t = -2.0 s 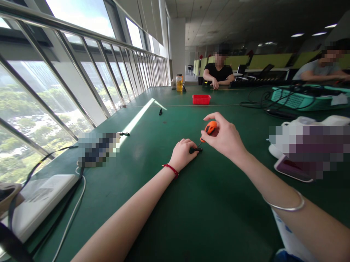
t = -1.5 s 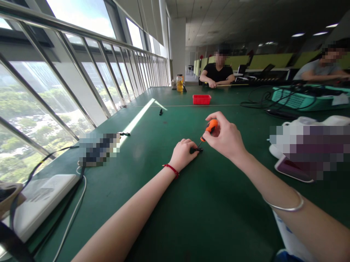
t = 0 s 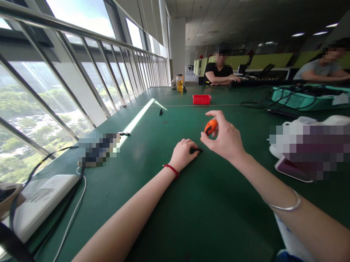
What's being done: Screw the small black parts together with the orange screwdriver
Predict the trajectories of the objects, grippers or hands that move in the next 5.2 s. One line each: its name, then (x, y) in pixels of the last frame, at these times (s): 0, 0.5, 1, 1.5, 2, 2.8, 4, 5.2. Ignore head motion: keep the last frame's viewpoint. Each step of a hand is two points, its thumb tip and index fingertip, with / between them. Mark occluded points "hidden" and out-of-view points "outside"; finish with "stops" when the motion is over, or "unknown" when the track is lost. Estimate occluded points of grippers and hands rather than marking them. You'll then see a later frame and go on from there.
orange and black screwdriver: (207, 132) (208, 132) (209, 133) (209, 135) (210, 134) (207, 132) (207, 138) (202, 141)
right hand: (201, 134)/(206, 117) (200, 133)/(206, 116) (201, 131)/(206, 123) (201, 128)/(207, 125) (201, 128)/(206, 129) (201, 133)/(206, 119) (198, 133)/(202, 134) (201, 149)/(200, 147)

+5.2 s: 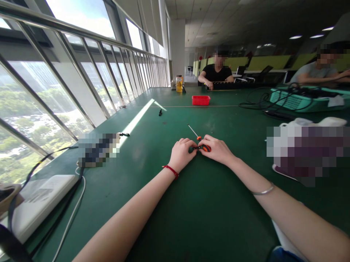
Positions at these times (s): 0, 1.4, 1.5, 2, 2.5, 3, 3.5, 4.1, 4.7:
orange and black screwdriver: (201, 142) (202, 142) (203, 141) (202, 142) (200, 143) (215, 131) (215, 137) stops
small black plastic part: (195, 148) (195, 147) (195, 147) (196, 148) (195, 148) (199, 150) (198, 147) (174, 145) (131, 151)
left hand: (196, 150)/(196, 150) (196, 147)/(196, 148) (196, 148)/(196, 148) (195, 150)/(195, 151) (195, 149)/(195, 149) (199, 153)/(199, 152) (198, 152)/(198, 152) (174, 148)/(174, 148) (130, 149)/(129, 149)
right hand: (201, 150)/(199, 148) (201, 149)/(199, 147) (201, 148)/(200, 146) (202, 149)/(198, 146) (200, 149)/(198, 148) (207, 142)/(209, 131) (210, 143)/(212, 135) stops

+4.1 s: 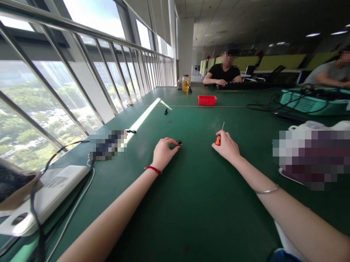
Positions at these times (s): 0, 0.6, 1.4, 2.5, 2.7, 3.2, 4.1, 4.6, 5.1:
small black plastic part: (178, 143) (136, 146) stops
left hand: (178, 146)/(177, 146) (136, 145)/(134, 145) stops

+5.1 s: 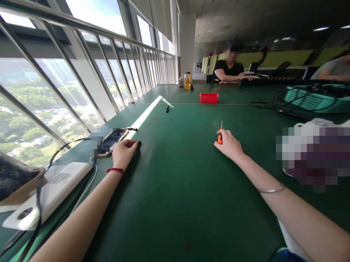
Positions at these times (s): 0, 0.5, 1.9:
small black plastic part: (139, 144) (139, 144) (197, 145)
left hand: (138, 143)/(136, 143) (138, 142)/(137, 143) (196, 147)/(198, 146)
right hand: (216, 142)/(218, 135) (216, 142)/(217, 135) (212, 133)/(214, 133)

